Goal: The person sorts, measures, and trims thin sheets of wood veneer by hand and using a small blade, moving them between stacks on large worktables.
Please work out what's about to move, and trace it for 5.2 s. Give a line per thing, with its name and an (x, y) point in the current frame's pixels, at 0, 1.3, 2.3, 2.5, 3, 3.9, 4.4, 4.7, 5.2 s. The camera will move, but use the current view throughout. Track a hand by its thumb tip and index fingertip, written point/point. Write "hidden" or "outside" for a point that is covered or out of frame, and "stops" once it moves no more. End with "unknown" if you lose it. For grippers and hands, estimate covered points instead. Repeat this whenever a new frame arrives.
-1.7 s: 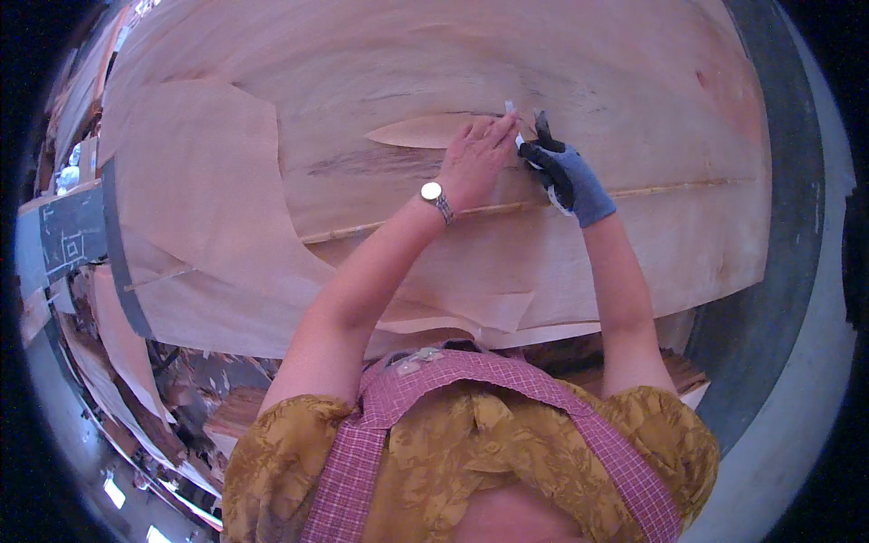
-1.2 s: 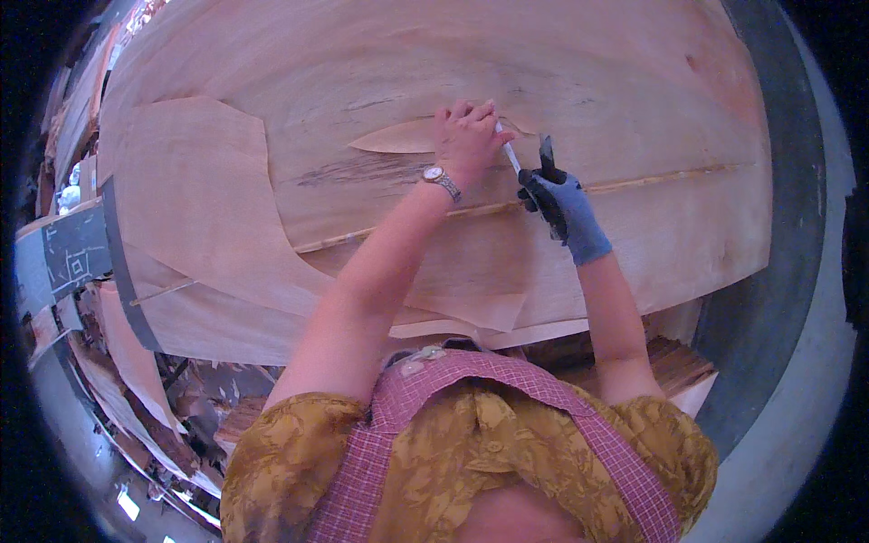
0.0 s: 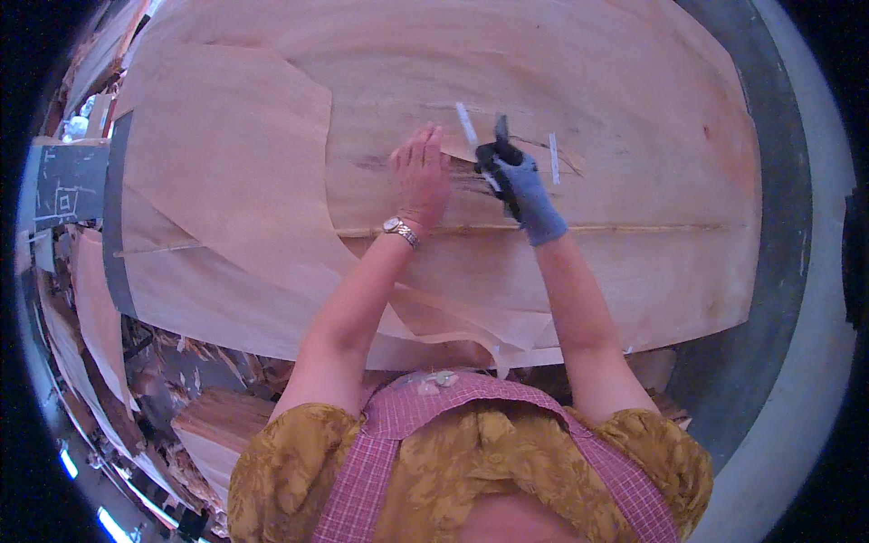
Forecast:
small dark-handled blade: (501, 133) (542, 160) (310, 367) (273, 384) (212, 340) (227, 395) (158, 324) (155, 303) (142, 288)
long bamboo stick: (500, 228) (500, 228) (500, 228) (500, 228) (500, 228) (500, 228) (500, 228) (500, 228) (136, 259)
large veneer sheet with dark streaks: (489, 176) (489, 176) (489, 176) (489, 176) (489, 176) (489, 176) (489, 176) (141, 206) (135, 151)
wide veneer offcut: (251, 190) (251, 190) (208, 157) (210, 158) (213, 186) (225, 378) stops
white tape strip: (467, 126) (477, 164) hidden hidden hidden hidden hidden hidden hidden
left hand: (449, 159)/(448, 129) (467, 164)/(451, 133) (189, 198)/(191, 188) (196, 200)/(199, 188) (193, 254)/(193, 251) (149, 239)/(150, 226) (135, 236)/(138, 239) (139, 234)/(142, 237) (146, 185)/(149, 187)
right hand: (487, 153)/(482, 151) (521, 172)/(544, 161) (300, 369)/(305, 362) (264, 384)/(271, 378) (202, 332)/(212, 321) (221, 389)/(228, 384) (153, 315)/(161, 307) (150, 294)/(163, 315) (137, 284)/(144, 291)

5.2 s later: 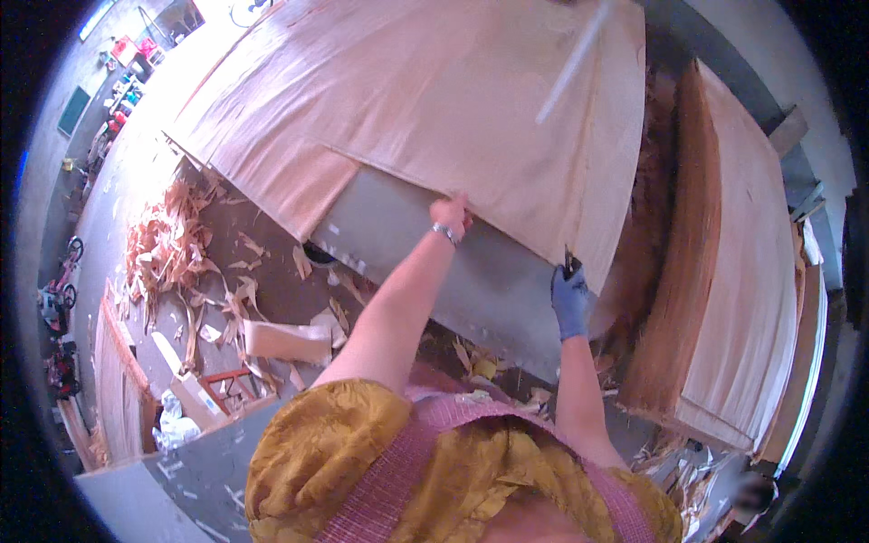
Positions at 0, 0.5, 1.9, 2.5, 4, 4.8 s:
small dark-handled blade: (569, 261) (526, 360) hidden (720, 395) (779, 433) (750, 431)
long bamboo stick: (588, 122) (552, 134) hidden hidden hidden hidden
large veneer sheet with dark streaks: (496, 88) (481, 118) (570, 124) (672, 198) (765, 282) (722, 299)
left hand: (466, 195)/(464, 202) (368, 217)/(377, 225) (640, 295)/(636, 290) (658, 410)/(636, 420) (717, 375)/(713, 380) (690, 395)/(687, 398)
right hand: (560, 271)/(572, 264) (510, 360)/(519, 354) (536, 306)/(544, 299) (715, 394)/(711, 398) (778, 432)/(777, 429) (748, 430)/(750, 424)

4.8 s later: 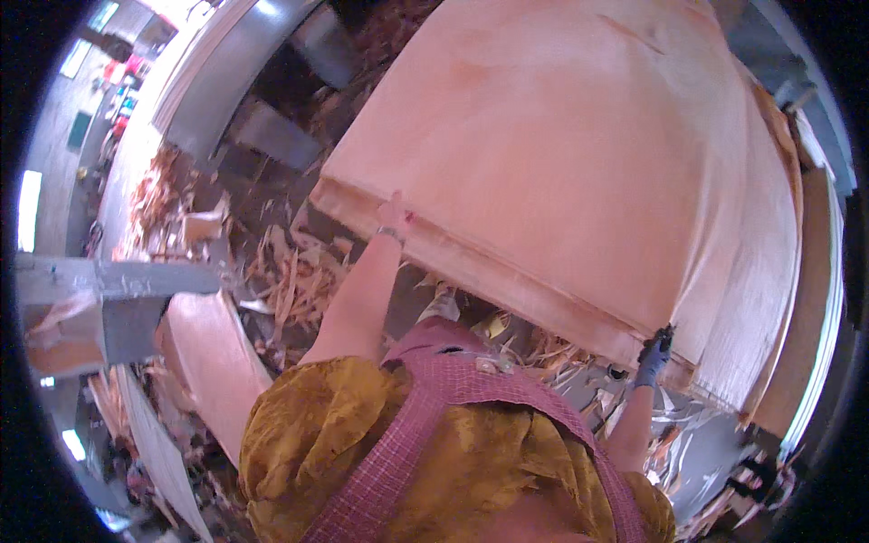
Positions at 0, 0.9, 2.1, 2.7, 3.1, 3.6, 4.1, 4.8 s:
small dark-handled blade: (668, 334) (651, 334) (648, 356) (629, 454) (579, 389) (583, 153) (633, 51) (636, 52)
large veneer sheet with dark streaks: (557, 109) (553, 148) (583, 150) (616, 104) (583, 87) stops
left hand: (397, 190)/(402, 198) (391, 196)/(393, 201) (400, 198)/(389, 195) (458, 246)/(473, 223) (499, 248)/(500, 218) (493, 173)/(485, 177) (476, 194)/(472, 198) (478, 193)/(475, 201)
right hand: (661, 330)/(670, 322) (647, 330)/(655, 324) (636, 348)/(648, 348) (629, 449)/(630, 451) (573, 378)/(570, 380) (577, 153)/(581, 147) (635, 55)/(641, 57) (641, 56)/(646, 50)

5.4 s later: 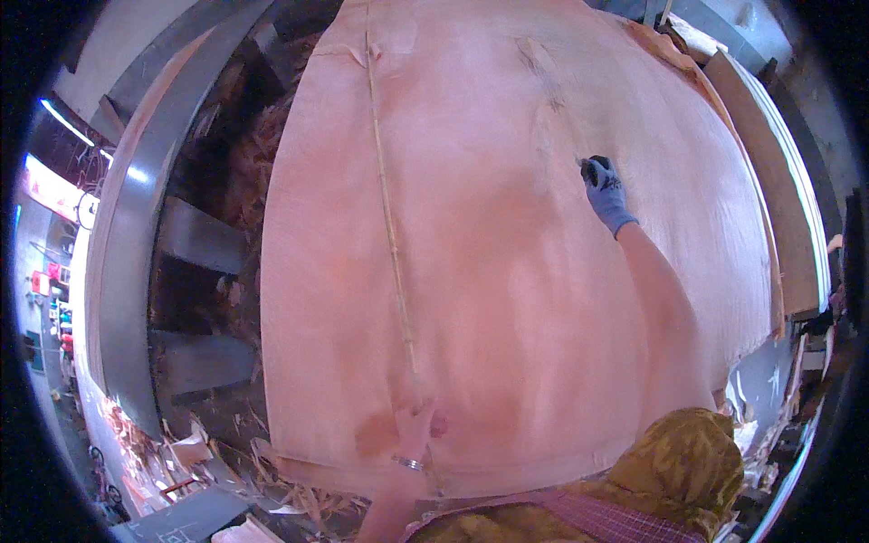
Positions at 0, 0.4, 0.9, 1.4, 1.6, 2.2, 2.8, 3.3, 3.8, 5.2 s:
small dark-handled blade: (587, 167) (560, 106) (563, 94) (594, 125) (704, 250) (438, 356) (207, 391) (123, 399) (102, 370) (70, 320)
long bamboo stick: (387, 210) (376, 205) (378, 192) (382, 199) (391, 217) (222, 377) (88, 397) (80, 383) (74, 347) hidden
large veneer sheet with a hole: (111, 181) (111, 181) (111, 181) (111, 181) (111, 181) (111, 181) (111, 181) (111, 181) (79, 329) (65, 303)
leaf-shaped veneer piece: (559, 147) (555, 160) (550, 176) (545, 191) (656, 246) (456, 358) (249, 424) (138, 409) stops
left hand: (436, 399)/(439, 409) (428, 409)/(431, 418) (433, 411)/(436, 418) (434, 406)/(436, 412) (436, 405)/(440, 412) (304, 508)/(312, 500) (165, 496)/(171, 496) (113, 445)/(119, 447) (90, 397)/(94, 402) (91, 373)/(94, 374)
right hand: (586, 168)/(587, 164) (546, 108)/(555, 117) (548, 98)/(551, 107) (575, 124)/(575, 131) (693, 233)/(689, 228) (627, 453)/(636, 443) (204, 395)/(203, 387) (124, 406)/(127, 403) (102, 374)/(101, 360) (70, 326)/(71, 316)

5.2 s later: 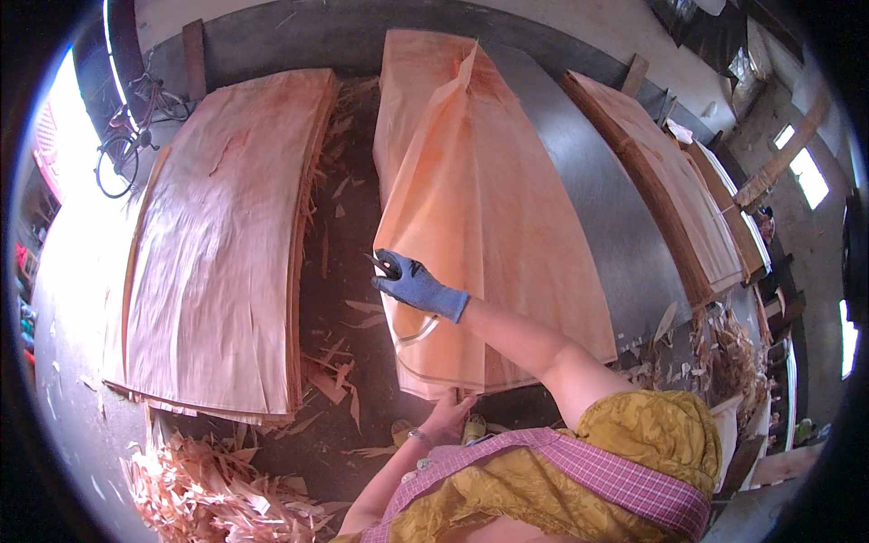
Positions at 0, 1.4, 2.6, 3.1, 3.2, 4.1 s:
small dark-handled blade: (382, 265) (492, 364) (691, 258) (692, 285) (693, 289) (669, 298)
large veneer sheet with a hole: (468, 204) (478, 207) (594, 222) (620, 230) (621, 230) (597, 211)
left hand: (474, 395)/(468, 399) (498, 402)/(495, 410) (543, 414)/(547, 405) (591, 401)/(597, 392) (590, 400)/(594, 391) (503, 358)/(515, 361)
right hand: (376, 282)/(380, 255) (476, 364)/(479, 373) (687, 260)/(690, 256) (691, 284)/(696, 278) (692, 288)/(698, 283) (664, 296)/(666, 297)

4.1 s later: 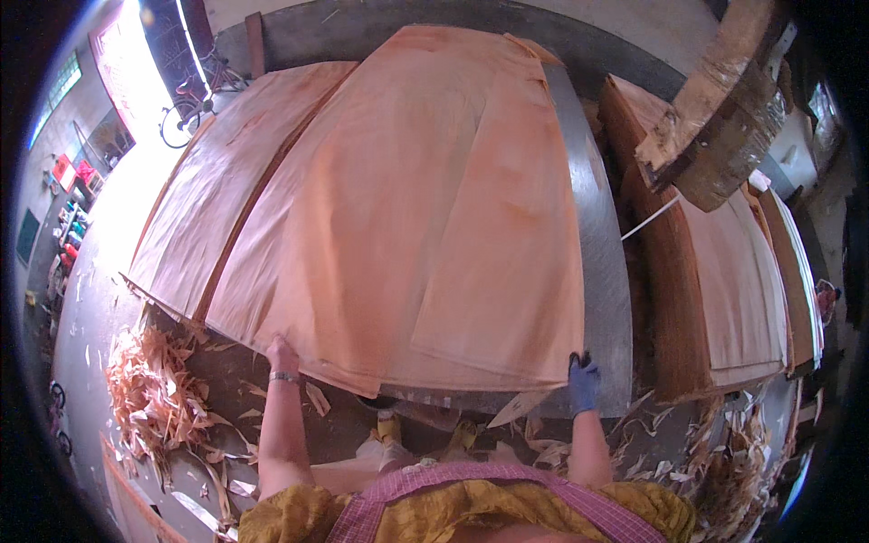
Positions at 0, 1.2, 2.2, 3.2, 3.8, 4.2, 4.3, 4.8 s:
small dark-handled blade: (585, 358) (517, 352) (530, 388) (619, 425) (521, 368) (510, 363) (525, 368) (572, 420)
long bamboo stick: hidden hidden hidden hidden (502, 233) (478, 197) stops
large veneer sheet with a hole: (434, 197) (408, 175) (411, 174) (446, 181) (434, 184) (442, 186) stops
left hand: (271, 328)/(278, 336) (231, 296)/(240, 298) (296, 326)/(300, 334) (290, 322)/(295, 333) (291, 325)/(294, 333) (288, 334)/(293, 340) (298, 335)/(301, 342) (542, 358)/(538, 356)
right hand: (571, 351)/(584, 356) (505, 344)/(516, 350) (515, 382)/(513, 391) (611, 427)/(622, 426) (510, 366)/(509, 375) (500, 361)/(509, 361) (513, 368)/(516, 368) (566, 424)/(564, 414)

